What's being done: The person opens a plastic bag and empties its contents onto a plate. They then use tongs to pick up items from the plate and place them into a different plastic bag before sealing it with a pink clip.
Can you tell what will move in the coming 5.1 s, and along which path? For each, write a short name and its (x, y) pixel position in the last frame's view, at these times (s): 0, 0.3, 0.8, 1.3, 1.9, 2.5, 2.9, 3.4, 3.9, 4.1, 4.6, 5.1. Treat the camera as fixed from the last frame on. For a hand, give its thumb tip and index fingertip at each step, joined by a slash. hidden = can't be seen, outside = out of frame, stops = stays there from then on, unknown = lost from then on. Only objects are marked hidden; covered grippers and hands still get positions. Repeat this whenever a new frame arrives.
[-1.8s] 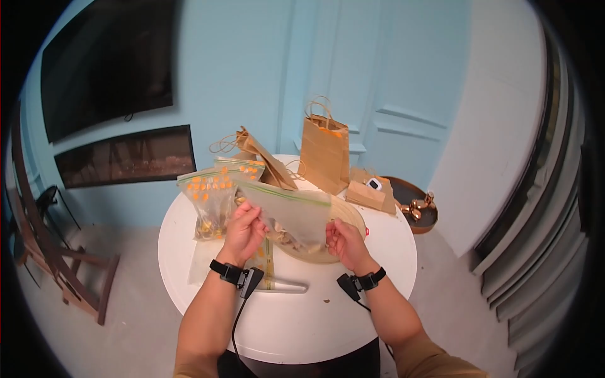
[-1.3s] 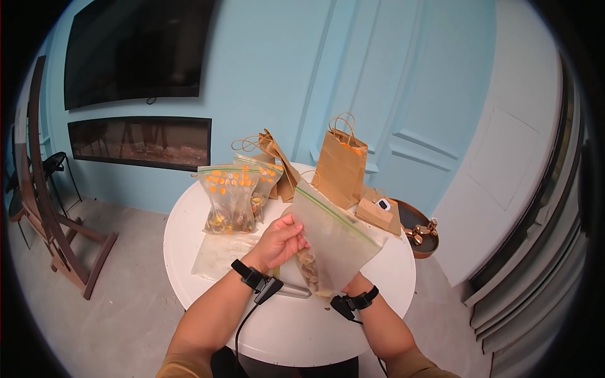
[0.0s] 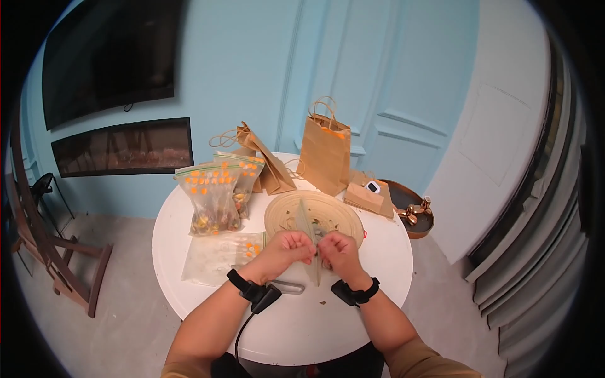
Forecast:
clear zip bag with green seal: (311, 241) (315, 240) (319, 239) (312, 235) (313, 239) (309, 213) (336, 205) (343, 222) (342, 219) (341, 217) (336, 216) (335, 217)
left hand: (313, 249)/(312, 251) (319, 254)/(317, 257) (286, 234)/(281, 231) (311, 262)/(312, 253) (297, 227)/(298, 237) (302, 217)/(310, 216) (302, 228)/(302, 228) (300, 238)/(301, 231) (295, 239)/(296, 233) (299, 242)/(300, 236) (307, 257)/(314, 245) (310, 264)/(325, 233)
right hand: (319, 241)/(320, 246) (320, 243)/(321, 253) (349, 229)/(347, 239) (322, 242)/(323, 246) (335, 228)/(343, 229) (338, 222)/(303, 234) (363, 212)/(359, 210) (359, 216)/(363, 213) (356, 215)/(367, 204) (354, 216)/(364, 202) (343, 225)/(353, 208) (327, 240)/(326, 219)

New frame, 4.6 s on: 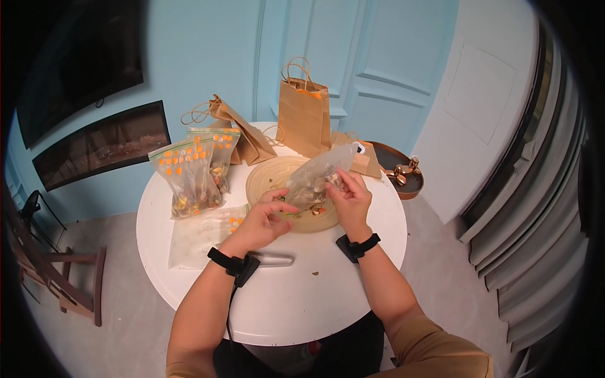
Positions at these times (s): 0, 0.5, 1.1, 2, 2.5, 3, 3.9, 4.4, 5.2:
clear zip bag with green seal: (318, 178) (317, 179) (310, 183) (308, 180) (324, 173) (323, 167) (319, 166) (322, 166) (306, 175)
left hand: (291, 226)/(297, 212) (296, 232)/(307, 197) (282, 211)/(277, 171) (280, 210)/(271, 161) (276, 212)/(280, 176) (280, 216)/(281, 189) (262, 194)/(263, 181) (263, 193)/(269, 188) (256, 194)/(249, 183)
right hand: (327, 187)/(336, 168) (311, 204)/(307, 182) (334, 181)/(337, 183) (337, 179)/(337, 178) (351, 171)/(344, 172) (351, 170)/(343, 173) (352, 171)/(343, 172) (353, 171)/(345, 171) (350, 171)/(339, 171)

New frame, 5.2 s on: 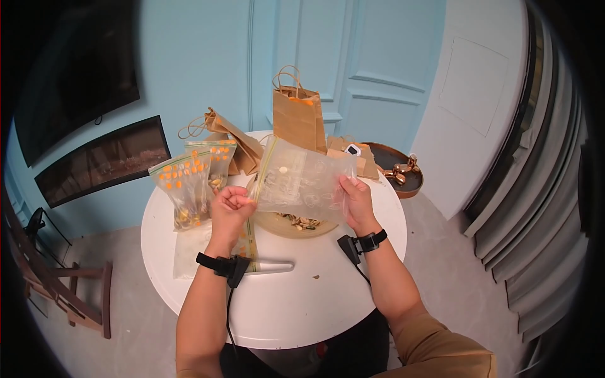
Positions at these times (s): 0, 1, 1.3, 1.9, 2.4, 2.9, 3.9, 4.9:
clear zip bag with green seal: (301, 181) (283, 196) (270, 180) (253, 186) (255, 186) (254, 183) (198, 275) (215, 264)
zip bag with orange dots: (186, 189) (186, 189) (186, 189) (186, 189) (186, 189) (186, 189) (186, 189) (202, 187)
metal tongs: (269, 266) (269, 266) (269, 266) (269, 266) (269, 266) (269, 266) (281, 251) (263, 269)
left hand: (252, 203)/(245, 192) (229, 184)/(243, 190) (208, 179)/(221, 183) (203, 180)/(215, 178) (197, 180)/(213, 169) (196, 175)/(209, 183) (137, 261)/(139, 266) (182, 164)/(174, 152)
right hand: (344, 175)/(333, 176) (338, 176)/(327, 190) (316, 195)/(318, 207) (319, 189)/(314, 187) (309, 203)/(305, 209) (316, 203)/(317, 214) (297, 255)/(301, 248) (284, 275)/(281, 260)

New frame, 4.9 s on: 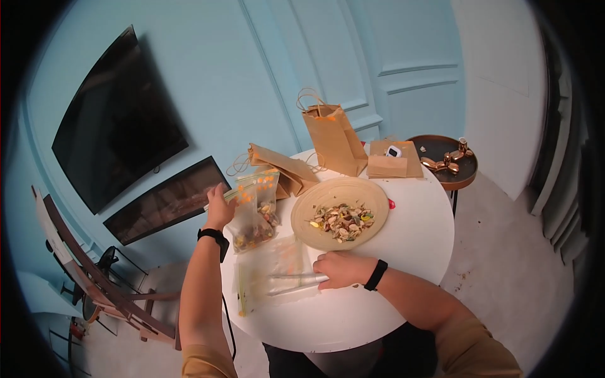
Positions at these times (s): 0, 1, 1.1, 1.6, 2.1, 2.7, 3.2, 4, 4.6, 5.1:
zip bag with orange dots: (245, 217) (304, 254) (314, 259) (328, 259) (330, 257) (335, 259) (337, 251) (332, 222) (307, 216) (322, 191)
left hand: (230, 199)/(222, 190) (276, 224)/(285, 219) (294, 233)/(304, 225) (304, 239)/(297, 215) (307, 239)/(308, 221) (321, 243)/(313, 224) (299, 242)/(304, 247) (303, 180)/(290, 199) (246, 160)/(250, 184) (260, 160)/(265, 174)
right hand: (323, 286)/(321, 272) (324, 227)/(325, 234) (326, 230)/(326, 238) (321, 232)/(326, 239) (322, 231)/(329, 235) (330, 235)/(337, 248) (351, 209)/(351, 222) (354, 202)/(334, 204) (331, 251)/(310, 225) (337, 215)/(328, 204)

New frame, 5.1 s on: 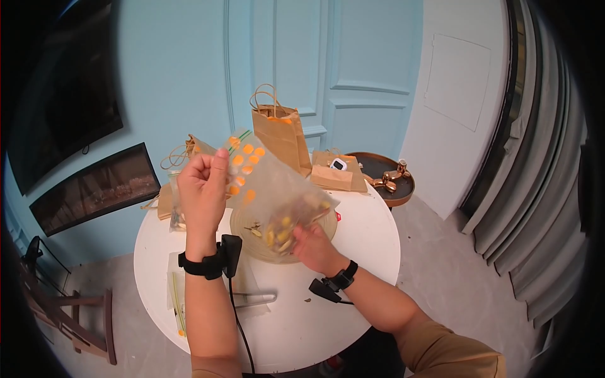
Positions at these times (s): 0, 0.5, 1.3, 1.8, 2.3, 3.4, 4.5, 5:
zip bag with orange dots: (277, 198) (306, 192) (310, 205) (307, 205) (306, 203) (308, 202) (304, 190) (297, 196)
left hand: (222, 152)/(223, 170) (261, 190)/(265, 192) (276, 218)/(278, 206) (275, 219)/(275, 210) (278, 219)/(276, 216) (279, 220)/(272, 218) (301, 198)/(294, 175) (290, 187)/(294, 171)
right hand: (294, 225)/(283, 212) (346, 187)/(329, 188) (336, 193)/(330, 190) (335, 194)/(330, 191) (333, 195)/(330, 183) (338, 191)/(334, 174) (342, 195)/(328, 185) (329, 199)/(325, 184)

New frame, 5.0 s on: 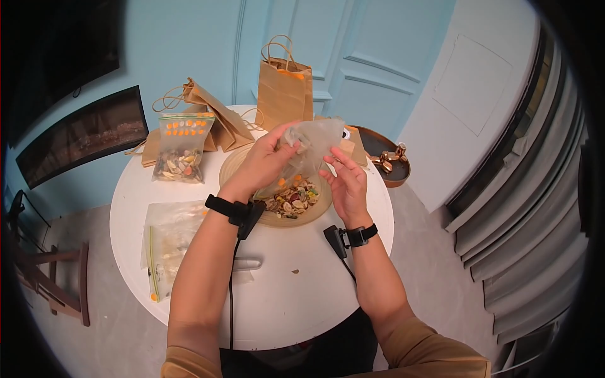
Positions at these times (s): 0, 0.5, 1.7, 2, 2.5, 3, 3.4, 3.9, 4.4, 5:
zip bag with orange dots: (302, 154) (299, 154) (298, 142) (300, 140) (301, 145) (301, 143) (302, 145) (300, 130) (319, 153) (318, 162)
left hand: (298, 142)/(304, 126) (289, 133)/(294, 124) (272, 110)/(275, 111) (274, 109)/(278, 104) (277, 119)/(279, 117) (281, 118)/(282, 114) (290, 148)/(281, 141) (282, 122)/(278, 127) (293, 166)/(330, 151) (284, 163)/(296, 144)
right hand: (337, 164)/(333, 148) (335, 167)/(331, 146) (344, 177)/(337, 140) (347, 177)/(340, 139) (357, 175)/(345, 138) (358, 177)/(345, 139) (363, 176)/(345, 139) (365, 175)/(349, 138) (381, 157)/(342, 140) (356, 166)/(340, 146)

